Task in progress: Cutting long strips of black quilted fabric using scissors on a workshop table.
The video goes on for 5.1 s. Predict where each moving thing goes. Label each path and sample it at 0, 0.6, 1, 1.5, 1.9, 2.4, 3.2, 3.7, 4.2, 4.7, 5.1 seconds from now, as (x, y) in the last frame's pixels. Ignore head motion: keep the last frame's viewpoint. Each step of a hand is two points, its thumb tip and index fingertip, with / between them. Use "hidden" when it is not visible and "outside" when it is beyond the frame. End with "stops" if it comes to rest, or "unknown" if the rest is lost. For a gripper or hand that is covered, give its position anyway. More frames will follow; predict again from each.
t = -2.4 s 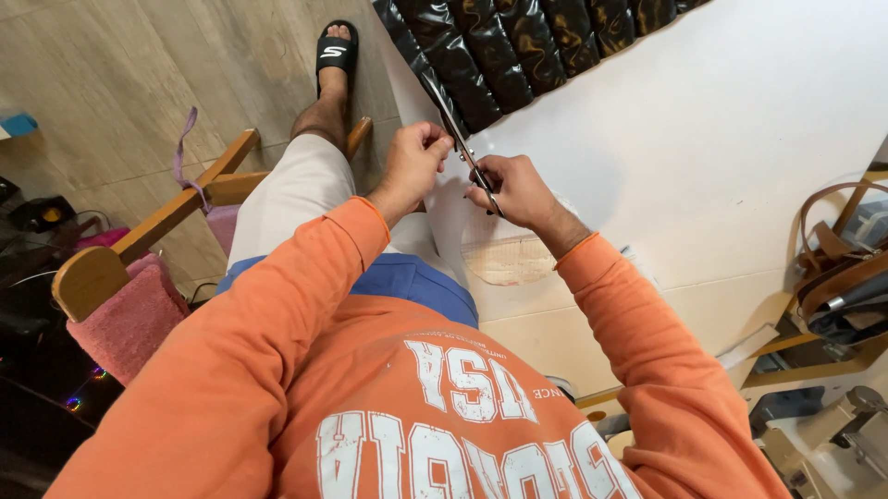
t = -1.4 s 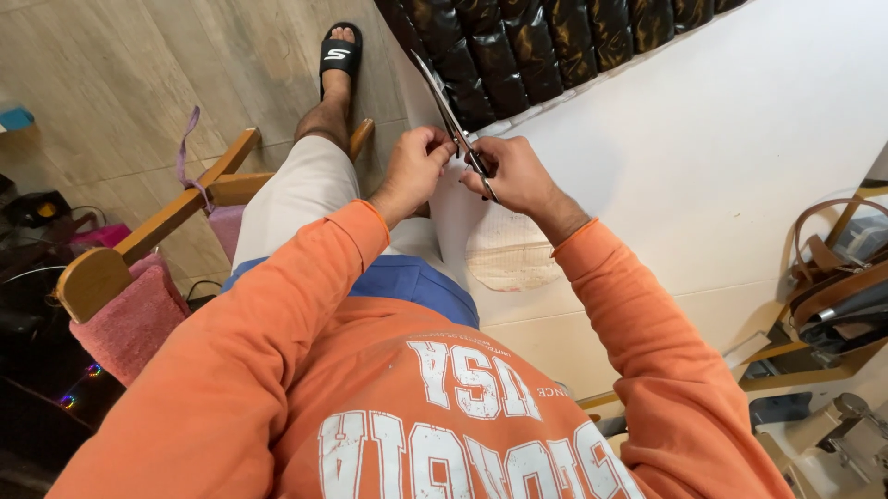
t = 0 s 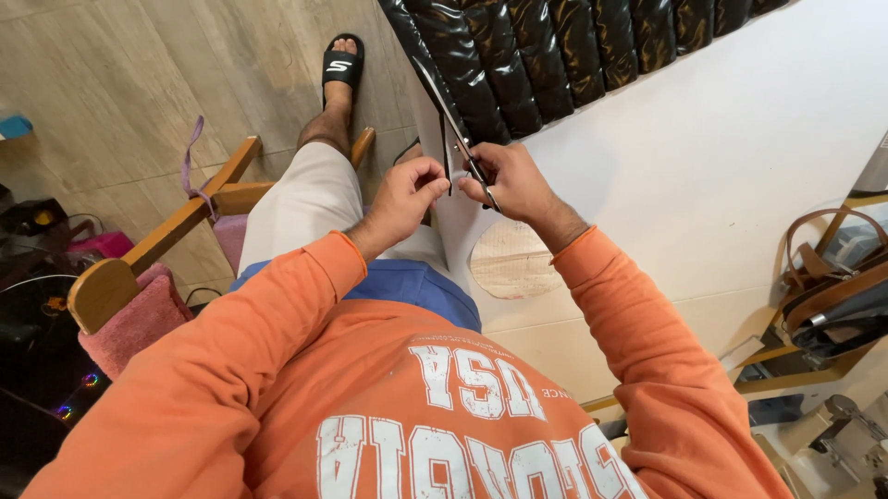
metal tailor's scissors: (462, 147) (452, 124) (446, 113) (432, 89) (426, 76) (418, 62) (420, 170) (462, 249) (480, 251) (490, 242) (490, 244)
black quilted fabric panel: (548, 53) (548, 53) (548, 53) (548, 53) (548, 53) (548, 53) (548, 53) (548, 53) outside outside outside
thin black fabric strip: (445, 152) (441, 145) (435, 135) (428, 124) (422, 115) (407, 105) (311, 112) hidden hidden hidden hidden
left hand: (447, 180)/(447, 186) (448, 183)/(446, 188) (449, 183)/(445, 185) (451, 192)/(446, 192) (453, 192)/(447, 193) (441, 199)/(433, 201) (295, 122)/(296, 126) outside (469, 123)/(459, 119) (494, 123)/(475, 124) (473, 124)/(457, 124)
right hand: (462, 183)/(467, 172) (455, 166)/(458, 157) (453, 152)/(462, 144) (438, 131)/(447, 124) (431, 121)/(443, 115) (420, 105)/(435, 101) (424, 211)/(442, 196) (445, 279)/(456, 270) (438, 257)/(443, 256) (458, 258)/(464, 254) (459, 257)/(466, 253)

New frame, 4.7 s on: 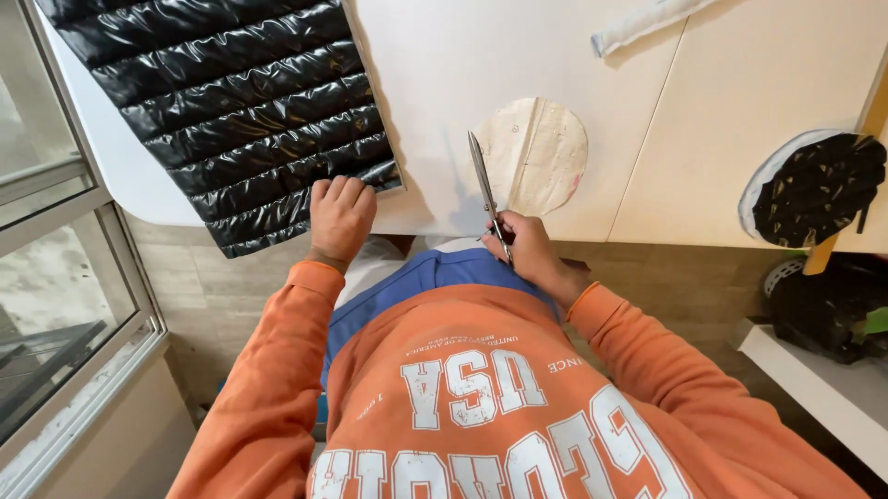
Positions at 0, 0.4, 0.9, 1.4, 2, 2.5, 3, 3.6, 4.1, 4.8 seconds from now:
metal tailor's scissors: (490, 201) (491, 202) (474, 257) (463, 304) (423, 308) (314, 348) (306, 329) (186, 307) (157, 275) (141, 264)
black quilted fabric panel: (236, 97) (234, 90) (224, 79) (172, 29) stops
left hand: (366, 187)/(365, 201) (375, 191)/(372, 204) (386, 201)/(409, 181) (369, 217)/(381, 172) (276, 215)/(302, 181) (213, 172)/(214, 130) (175, 144)/(149, 120) (171, 180)/(172, 164) (213, 178)/(268, 159) (155, 140)/(161, 135)
right hand: (487, 238)/(489, 229) (486, 238)/(488, 228) (453, 290)/(456, 282) (439, 328)/(444, 320) (394, 324)/(401, 319) (277, 356)/(291, 353) (276, 335)/(286, 332) (142, 308)/(154, 305) (110, 283)/(127, 281) (94, 275)/(109, 273)

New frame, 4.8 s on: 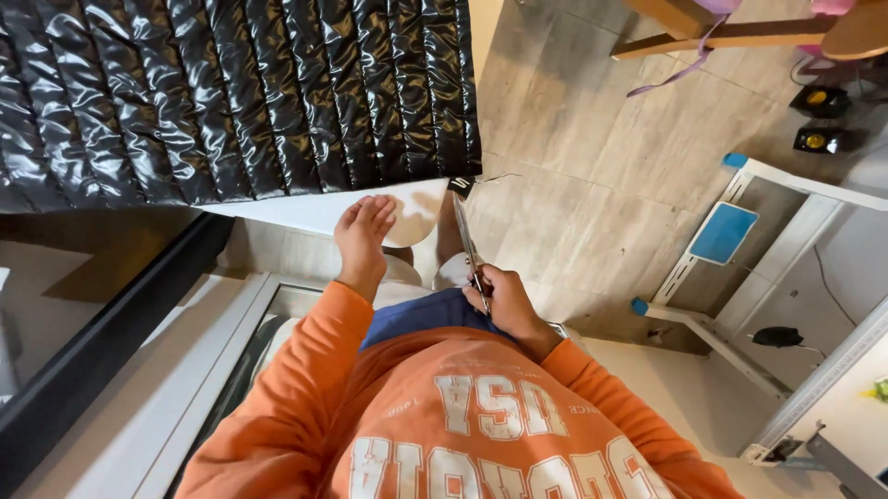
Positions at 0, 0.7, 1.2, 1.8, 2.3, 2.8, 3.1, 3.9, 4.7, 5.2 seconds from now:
metal tailor's scissors: (470, 255) (472, 270) (472, 272) (445, 239) (434, 215) (432, 206) stops
black quilted fabric panel: (236, 97) (236, 97) (262, 116) (274, 128) (283, 153) (289, 160) (292, 159) stops
left hand: (371, 200)/(370, 198) (410, 164)/(396, 171) (414, 167)/(397, 171) stops
right hand: (467, 288)/(470, 279) (466, 303)/(473, 297) (468, 304)/(473, 293) (429, 268)/(435, 268) (423, 245)/(428, 247) (422, 234)/(436, 243) (423, 235)/(438, 241) (424, 236)/(432, 244) stops

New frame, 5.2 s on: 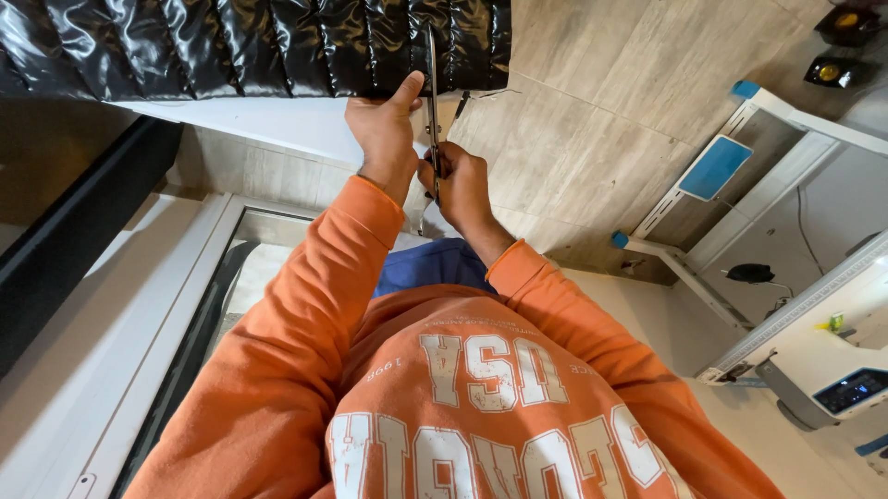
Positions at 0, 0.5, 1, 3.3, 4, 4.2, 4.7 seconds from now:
metal tailor's scissors: (433, 122) (432, 110) (437, 128) (544, 112) (508, 201) (480, 174) (422, 114)
black quilted fabric panel: (257, 49) (258, 46) (247, 34) outside outside outside outside
right hand: (425, 164)/(429, 171) (426, 154)/(437, 166) (430, 174)/(437, 183) (547, 122)/(554, 112) (486, 229)/(488, 221) (464, 212)/(465, 195) (414, 162)/(424, 160)

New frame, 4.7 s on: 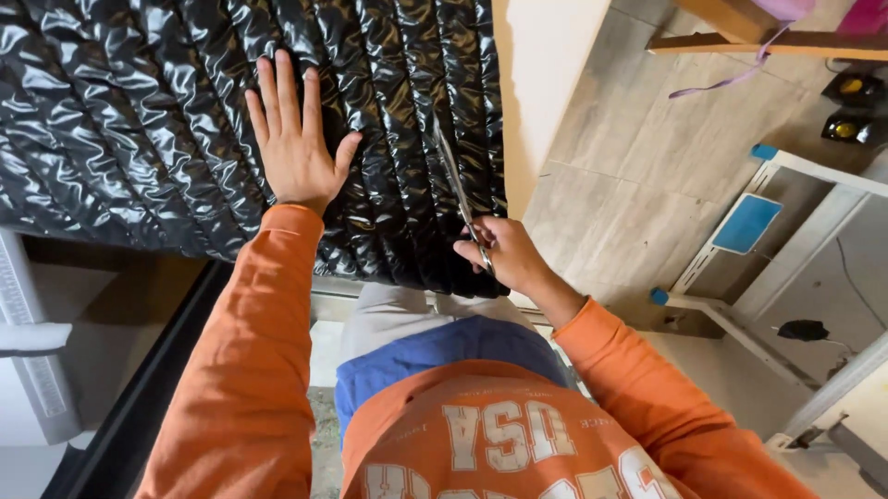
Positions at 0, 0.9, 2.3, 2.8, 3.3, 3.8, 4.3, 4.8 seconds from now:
metal tailor's scissors: (462, 201) (451, 152) (446, 135) (442, 123) (443, 116) (441, 117) (439, 106) (437, 100)
right hand: (456, 246)/(464, 242) (438, 194)/(444, 191) (433, 176)/(438, 177) (429, 164)/(435, 164) (429, 159)/(435, 160) (430, 159)/(435, 159) (428, 151)/(431, 152) (424, 145)/(430, 146)

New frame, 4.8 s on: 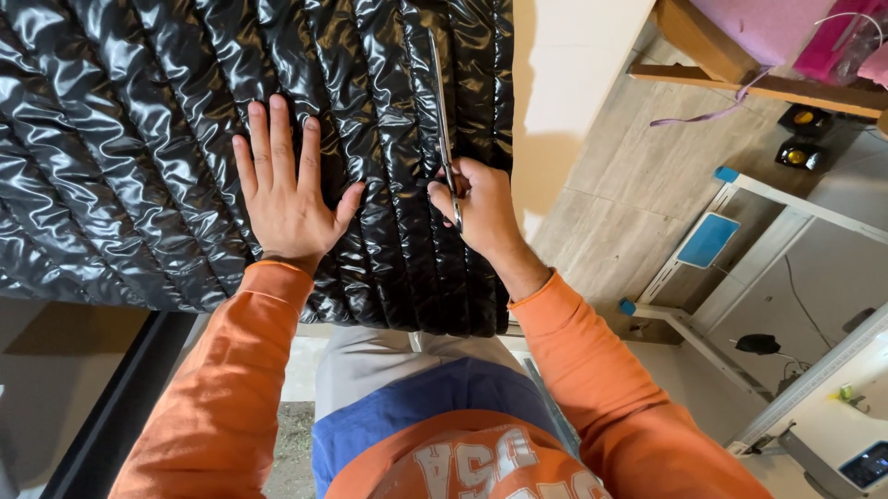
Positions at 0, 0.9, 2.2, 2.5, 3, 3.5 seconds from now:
metal tailor's scissors: (445, 139) (444, 134) (502, 301) (533, 291) (532, 291) outside
black quilted fabric panel: (264, 159) (264, 159) (264, 159) (264, 159) (232, 83) (358, 152)
left hand: (363, 184)/(312, 113) (361, 182)/(311, 112) (368, 175)/(312, 112) (346, 2)/outside outside unknown
right hand: (430, 185)/(436, 186) (430, 180)/(434, 181) (485, 314)/(500, 303) (498, 309)/(516, 299) (500, 311)/(520, 297) (855, 225)/outside

